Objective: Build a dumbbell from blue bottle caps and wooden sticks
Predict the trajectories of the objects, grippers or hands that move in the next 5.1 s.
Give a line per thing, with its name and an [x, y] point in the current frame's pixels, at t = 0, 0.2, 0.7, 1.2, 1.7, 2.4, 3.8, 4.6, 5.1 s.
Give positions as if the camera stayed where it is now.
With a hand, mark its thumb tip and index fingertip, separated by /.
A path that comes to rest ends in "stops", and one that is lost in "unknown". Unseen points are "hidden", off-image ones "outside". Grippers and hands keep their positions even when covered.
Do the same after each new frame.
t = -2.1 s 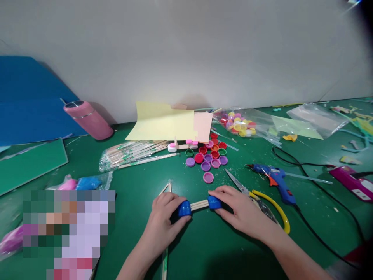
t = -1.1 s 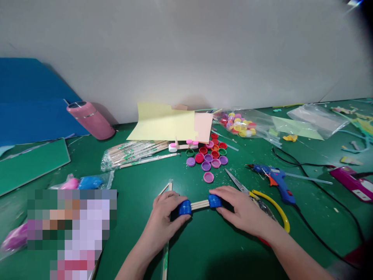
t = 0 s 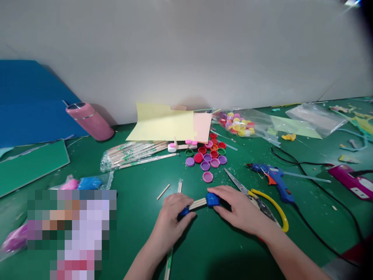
left hand: [194, 213]/[197, 203] [194, 213]/[196, 204] [194, 213]/[196, 205] [194, 213]/[196, 204] [192, 214]/[193, 197] [192, 214]/[191, 193] [197, 216]/[201, 210] [193, 217]/[194, 203] [191, 221]/[194, 204]
right hand: [218, 206]/[206, 191] [218, 208]/[206, 192] [219, 209]/[205, 191] [217, 208]/[206, 191] [216, 209]/[206, 190] [216, 209]/[205, 189] [215, 211]/[205, 192] [206, 200]/[201, 201] [209, 200]/[219, 214]

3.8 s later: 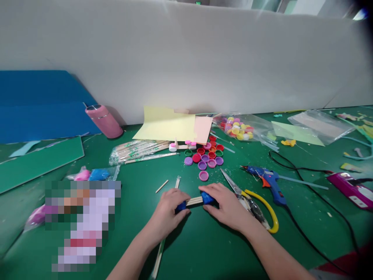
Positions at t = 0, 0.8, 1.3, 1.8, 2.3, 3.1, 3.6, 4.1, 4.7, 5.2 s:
blue bottle cap stack: [207, 198] hidden hidden [199, 191] [199, 191] [199, 191] [199, 191] [199, 191] [199, 191] [205, 195]
plastic-wrapped pair of chopsticks: [166, 228] [166, 228] [166, 228] [166, 228] [166, 228] [166, 228] [166, 228] [166, 228] [166, 228] [165, 220]
left hand: [190, 209]/[194, 204] [186, 210]/[188, 197] [183, 212]/[187, 197] [186, 216]/[190, 201] [187, 217]/[190, 203] [186, 216]/[190, 202] [186, 215]/[188, 198] [187, 217]/[191, 203] [187, 214]/[190, 205] [181, 210]/[184, 199]
right hand: [206, 206]/[199, 188] [199, 194]/[194, 196] [200, 194]/[209, 207] [200, 196]/[211, 212] [200, 197]/[211, 212] [199, 198]/[210, 213] [202, 196]/[207, 213] [202, 196]/[207, 214] [209, 208]/[205, 184] [209, 203]/[202, 193]

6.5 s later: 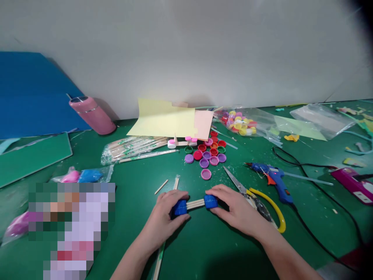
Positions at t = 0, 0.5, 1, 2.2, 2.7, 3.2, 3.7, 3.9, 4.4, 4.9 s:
wooden stick bundle with blue cap end: [188, 205] [189, 205] [200, 203] [197, 204] [198, 203] [192, 205] [190, 209] [190, 210] [192, 214] [193, 217]
scissors with red and yellow handles: [252, 198] [252, 198] [252, 198] [252, 198] [252, 198] [249, 198] [249, 199] [247, 196] [255, 199] [240, 220]
left hand: [187, 215]/[189, 197] [186, 216]/[189, 199] [199, 208]/[200, 207] [199, 208]/[201, 206] [199, 206]/[200, 205] [197, 206]/[198, 204] [199, 209]/[195, 211] [199, 210]/[199, 209] [197, 206]/[205, 209] [200, 209]/[203, 225]
right hand: [214, 208]/[204, 195] [214, 208]/[204, 194] [215, 207]/[205, 194] [212, 209]/[203, 195] [212, 209]/[203, 194] [247, 200]/[243, 193] [261, 215]/[255, 196] [265, 209]/[260, 196] [263, 212]/[257, 195] [241, 231]/[235, 206]

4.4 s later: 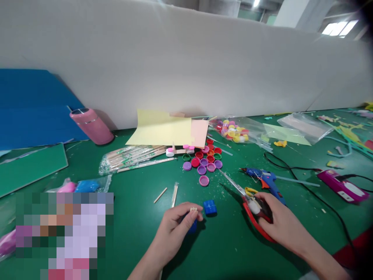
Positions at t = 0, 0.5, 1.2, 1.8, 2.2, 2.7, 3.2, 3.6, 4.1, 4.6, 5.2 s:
wooden stick bundle with blue cap end: [193, 219] [194, 222] [189, 225] [188, 226] [188, 226] [192, 223] [191, 224] [190, 226] stops
scissors with red and yellow handles: [251, 202] [238, 223] [239, 227] [239, 229] [238, 228] [242, 218] [241, 229] stops
left hand: [198, 211]/[205, 214] [200, 214]/[204, 230] [201, 222]/[205, 235] [202, 223]/[205, 240] [202, 224]/[204, 240] [202, 221]/[208, 233] [203, 222]/[202, 238] [204, 227]/[203, 242] stops
right hand: [260, 215]/[253, 198] [240, 234]/[233, 210] [242, 244]/[232, 214] [237, 251]/[239, 232] [236, 240]/[239, 229] [236, 234]/[241, 221] [237, 251]/[241, 230] [238, 253]/[240, 231] [238, 250]/[241, 230] [236, 250]/[240, 229] [232, 244]/[237, 228]

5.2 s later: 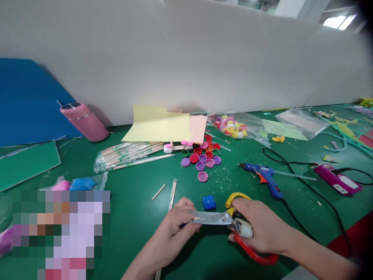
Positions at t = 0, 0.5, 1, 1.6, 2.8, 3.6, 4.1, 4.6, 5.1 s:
scissors with red and yellow handles: [238, 223] [237, 221] [239, 221] [241, 222] [244, 221] [244, 218] [247, 213] [241, 225] [242, 218]
left hand: [202, 223]/[202, 238] [203, 221]/[201, 238] [201, 218]/[201, 235] [202, 223]/[200, 238] [201, 220]/[200, 235] [202, 223]/[201, 240] [200, 219]/[206, 228] [201, 224]/[200, 239] [203, 224]/[209, 232]
right hand: [231, 238]/[236, 222] [230, 228]/[236, 221] [236, 242]/[240, 224] [234, 240]/[240, 222] [240, 238]/[245, 225] [239, 226]/[246, 219] [238, 227]/[247, 218] [235, 243]/[241, 227] [232, 225]/[240, 219]

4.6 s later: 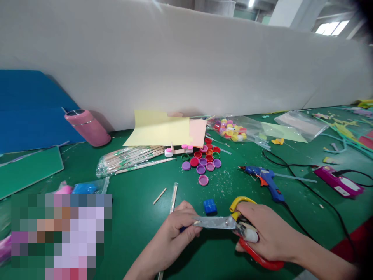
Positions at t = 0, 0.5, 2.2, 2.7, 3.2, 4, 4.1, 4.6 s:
scissors with red and yellow handles: [242, 227] [242, 221] [234, 208] stops
blue hot glue gun: [265, 177] [265, 177] hidden [244, 185] [242, 196] [241, 198] stops
left hand: [203, 227]/[202, 244] [204, 228]/[210, 236] [200, 213]/[201, 219] [194, 209]/[196, 214] [194, 210]/[196, 213] [197, 215]/[198, 219] stops
right hand: [237, 248]/[243, 231] [234, 230]/[242, 222] unknown

